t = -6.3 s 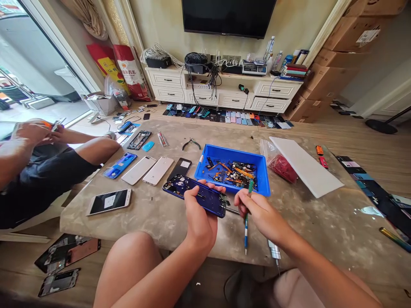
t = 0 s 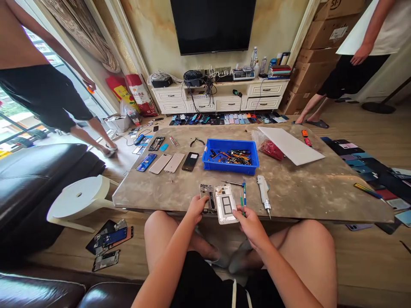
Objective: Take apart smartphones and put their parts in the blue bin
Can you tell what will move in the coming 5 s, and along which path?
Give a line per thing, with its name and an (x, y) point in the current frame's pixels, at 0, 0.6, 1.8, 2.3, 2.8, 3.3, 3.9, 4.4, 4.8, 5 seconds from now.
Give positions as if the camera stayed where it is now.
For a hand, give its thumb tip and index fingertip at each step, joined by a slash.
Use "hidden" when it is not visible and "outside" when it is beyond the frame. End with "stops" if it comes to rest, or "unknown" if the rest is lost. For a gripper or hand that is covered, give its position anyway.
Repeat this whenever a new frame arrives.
green pry tool: (242, 206) (239, 213) (248, 219) (239, 227) (246, 220) (250, 154) (219, 196) (230, 208) stops
white phone body with screen: (207, 198) (207, 193) (207, 193) (207, 193) (207, 193) (207, 193) (208, 197) (213, 198) stops
gold phone back cover: (225, 204) (221, 213) (230, 240) (226, 242) (217, 241) (198, 250) (185, 223) (190, 198) (189, 202) (189, 202)
left hand: (210, 191)/(211, 191) (222, 204)/(222, 203) (230, 226)/(228, 214) (226, 228)/(224, 215) (219, 227)/(214, 214) (197, 233)/(193, 225) (186, 219)/(181, 212) (189, 198)/(185, 195) (196, 225)/(197, 225) (200, 246)/(203, 247)
right hand: (232, 208)/(230, 208) (229, 218)/(226, 216) (231, 216)/(233, 217) (225, 227)/(227, 227) (232, 221)/(231, 222) (242, 155)/(244, 155) (217, 201)/(221, 200) (223, 211)/(225, 215) stops

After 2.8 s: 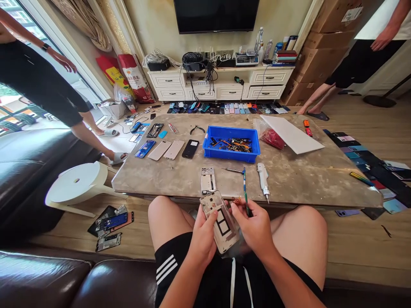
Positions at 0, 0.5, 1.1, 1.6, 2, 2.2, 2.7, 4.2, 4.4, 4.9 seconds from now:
green pry tool: (247, 204) (251, 142) (218, 184) (228, 195) (231, 195) (231, 194) (230, 196) hidden hidden (272, 105)
white phone body with screen: (208, 181) (208, 181) (208, 183) (213, 184) (215, 185) (216, 186) (216, 199) (104, 156) (177, 144) (219, 97)
gold phone back cover: (219, 222) (200, 230) (185, 207) (190, 184) stops
left hand: (220, 209)/(215, 199) (198, 216)/(193, 209) (186, 204)/(181, 198) (189, 185)/(184, 183) (197, 210)/(197, 209) (201, 228)/(203, 229) (210, 230)/(211, 234) (114, 132)/(142, 134) (165, 114)/(189, 117) (204, 114)/(234, 124)
right hand: (233, 204)/(231, 205) (243, 142)/(245, 143) (216, 189)/(220, 187) (222, 198)/(223, 201) (221, 196)/(222, 200) (221, 196)/(222, 199) (219, 199)/(218, 199) unknown

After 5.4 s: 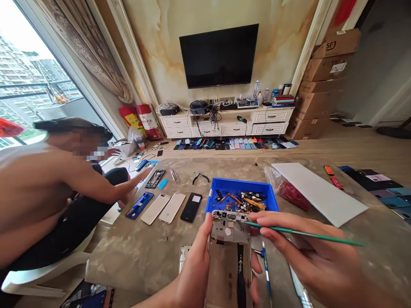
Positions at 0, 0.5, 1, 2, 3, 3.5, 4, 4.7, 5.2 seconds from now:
green pry tool: (305, 234) (314, 249) (294, 240) (265, 236) (269, 252) (269, 250) (263, 274) (271, 249) (278, 224)
white phone body with screen: (230, 259) (233, 265) (232, 264) (227, 269) (226, 258) (225, 257) (230, 266) stops
left hand: (212, 217)/(261, 274) (216, 219)/(270, 245) (214, 222)/(263, 267) (209, 214)/(248, 255) (210, 211)/(248, 249) (211, 208)/(248, 252) (215, 212)/(244, 248) (218, 214)/(252, 259) (219, 212)/(253, 259)
right hand: (264, 229)/(256, 224) (268, 238)/(257, 230) (258, 234)/(249, 230) (238, 228)/(229, 224) (241, 231)/(233, 228) (246, 230)/(248, 236) (236, 234)/(240, 243) (241, 225)/(233, 226) (243, 220)/(240, 227)

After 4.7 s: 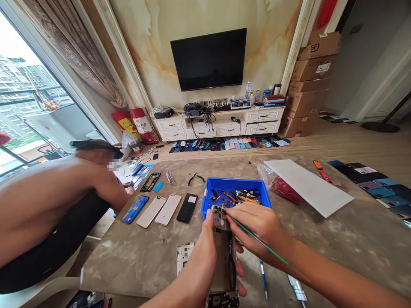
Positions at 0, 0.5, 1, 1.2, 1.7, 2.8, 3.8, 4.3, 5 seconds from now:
green pry tool: (258, 240) (266, 216) (268, 227) (271, 226) (269, 223) (280, 188) (304, 246) (292, 243) (288, 266)
left hand: (209, 210)/(243, 251) (211, 209)/(244, 251) (215, 209)/(245, 249) (215, 209)/(248, 251) (209, 210)/(248, 251) (211, 204)/(249, 220) (209, 214)/(257, 267) (211, 214)/(265, 264) (231, 221)/(249, 229)
right hand: (231, 219)/(223, 221) (234, 215)/(231, 222) (233, 214)/(226, 214) (234, 212)/(229, 215) (233, 212)/(229, 215) (255, 184)/(253, 187) (253, 231)/(245, 222) (250, 232)/(239, 228) (248, 236)/(232, 235)

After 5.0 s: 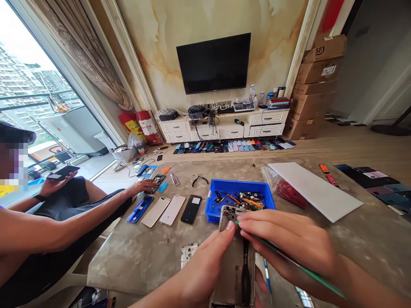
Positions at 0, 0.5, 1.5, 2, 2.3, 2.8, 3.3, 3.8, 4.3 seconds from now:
green pry tool: (295, 264) (274, 278) (256, 277) (279, 260) (323, 241) (313, 240) (293, 222) stops
white phone body with screen: (235, 261) (233, 260) (231, 262) (231, 261) (241, 265) (243, 265) (241, 267) (239, 271) (238, 274)
left hand: (237, 221)/(255, 230) (232, 219)/(241, 222) (224, 221)/(235, 227) (226, 222)/(243, 227) (236, 231)/(260, 246) (240, 233)/(258, 238) (250, 239)/(262, 248) (253, 239)/(257, 252) (250, 235)/(253, 256)
right hand: (254, 236)/(239, 233) (261, 256)/(234, 235) (248, 253)/(225, 236) (245, 240)/(230, 237) (264, 229)/(261, 232) (256, 230)/(254, 235) (252, 225)/(252, 232) (250, 229)/(247, 234) (250, 227)/(248, 233)

